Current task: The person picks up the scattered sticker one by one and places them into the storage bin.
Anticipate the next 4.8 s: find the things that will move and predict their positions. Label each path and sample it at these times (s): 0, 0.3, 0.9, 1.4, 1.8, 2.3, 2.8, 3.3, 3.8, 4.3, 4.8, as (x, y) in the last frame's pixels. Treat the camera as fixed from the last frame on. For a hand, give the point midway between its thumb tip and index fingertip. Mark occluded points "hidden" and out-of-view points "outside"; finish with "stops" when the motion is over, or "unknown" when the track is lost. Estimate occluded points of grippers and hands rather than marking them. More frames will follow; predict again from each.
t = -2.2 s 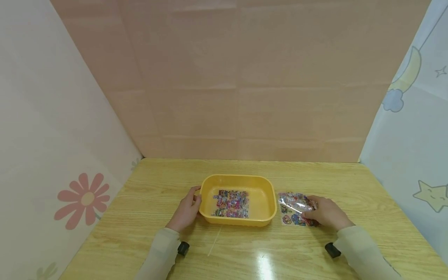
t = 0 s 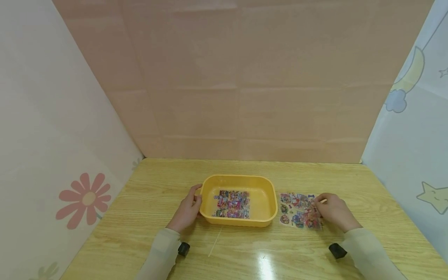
clear cartoon sticker sheet: (300, 209) (300, 207) (302, 203) (302, 199) (303, 195) (304, 193) (304, 191) (301, 191) (295, 191) (288, 190) (282, 192)
right hand: (322, 204) (323, 201) (326, 198) (327, 195) (327, 192) (329, 190) (330, 189) (325, 188) (318, 188) (311, 187) (304, 187)

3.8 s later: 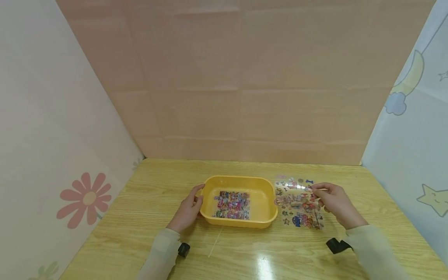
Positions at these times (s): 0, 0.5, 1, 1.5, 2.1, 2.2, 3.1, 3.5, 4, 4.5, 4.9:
clear cartoon sticker sheet: (295, 192) (288, 192) (282, 193) (273, 194) (265, 195) (263, 195) (253, 199) (251, 200) (230, 205) stops
right hand: (318, 190) (311, 189) (304, 189) (296, 187) (286, 187) (284, 187) (272, 190) (270, 191) stops

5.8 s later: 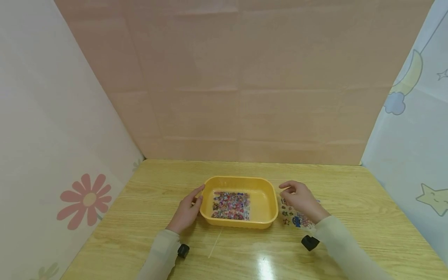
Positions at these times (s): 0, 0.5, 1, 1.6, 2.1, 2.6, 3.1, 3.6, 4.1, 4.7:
right hand: (285, 193) (299, 198) (308, 204) (310, 208) (310, 209) (310, 210) (309, 210) (308, 210) (311, 208) (313, 207)

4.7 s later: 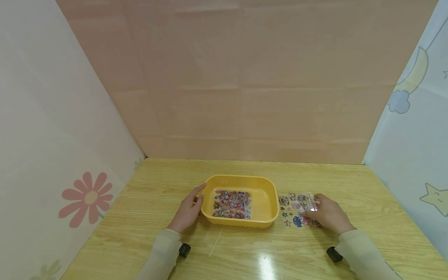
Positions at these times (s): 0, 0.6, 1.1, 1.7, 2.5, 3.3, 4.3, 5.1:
right hand: (315, 207) (317, 207) (319, 207) (320, 207) (320, 206) (321, 204) (324, 203) (324, 199)

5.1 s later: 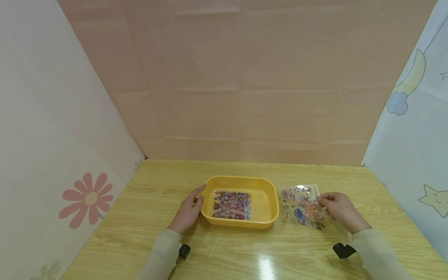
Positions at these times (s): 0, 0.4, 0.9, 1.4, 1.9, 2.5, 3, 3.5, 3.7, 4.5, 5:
clear sticker sheet with blue figure: (301, 204) (301, 201) (298, 201) (295, 201) (294, 200) (296, 196) (290, 197) (284, 197) (282, 196) (266, 196) (255, 197)
right hand: (324, 200) (323, 198) (322, 199) (318, 199) (319, 197) (322, 194) (314, 194) (307, 193) (304, 193) (289, 191) (276, 191)

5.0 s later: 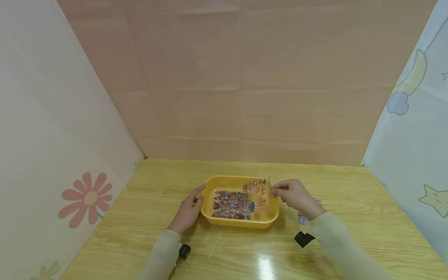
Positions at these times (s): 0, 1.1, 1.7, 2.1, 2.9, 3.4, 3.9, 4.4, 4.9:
clear sticker sheet with blue figure: (255, 197) (249, 202) (231, 205) stops
right hand: (276, 191) (268, 194) (268, 194) (269, 194) (292, 193) (306, 197) (317, 205) (321, 209) (321, 211)

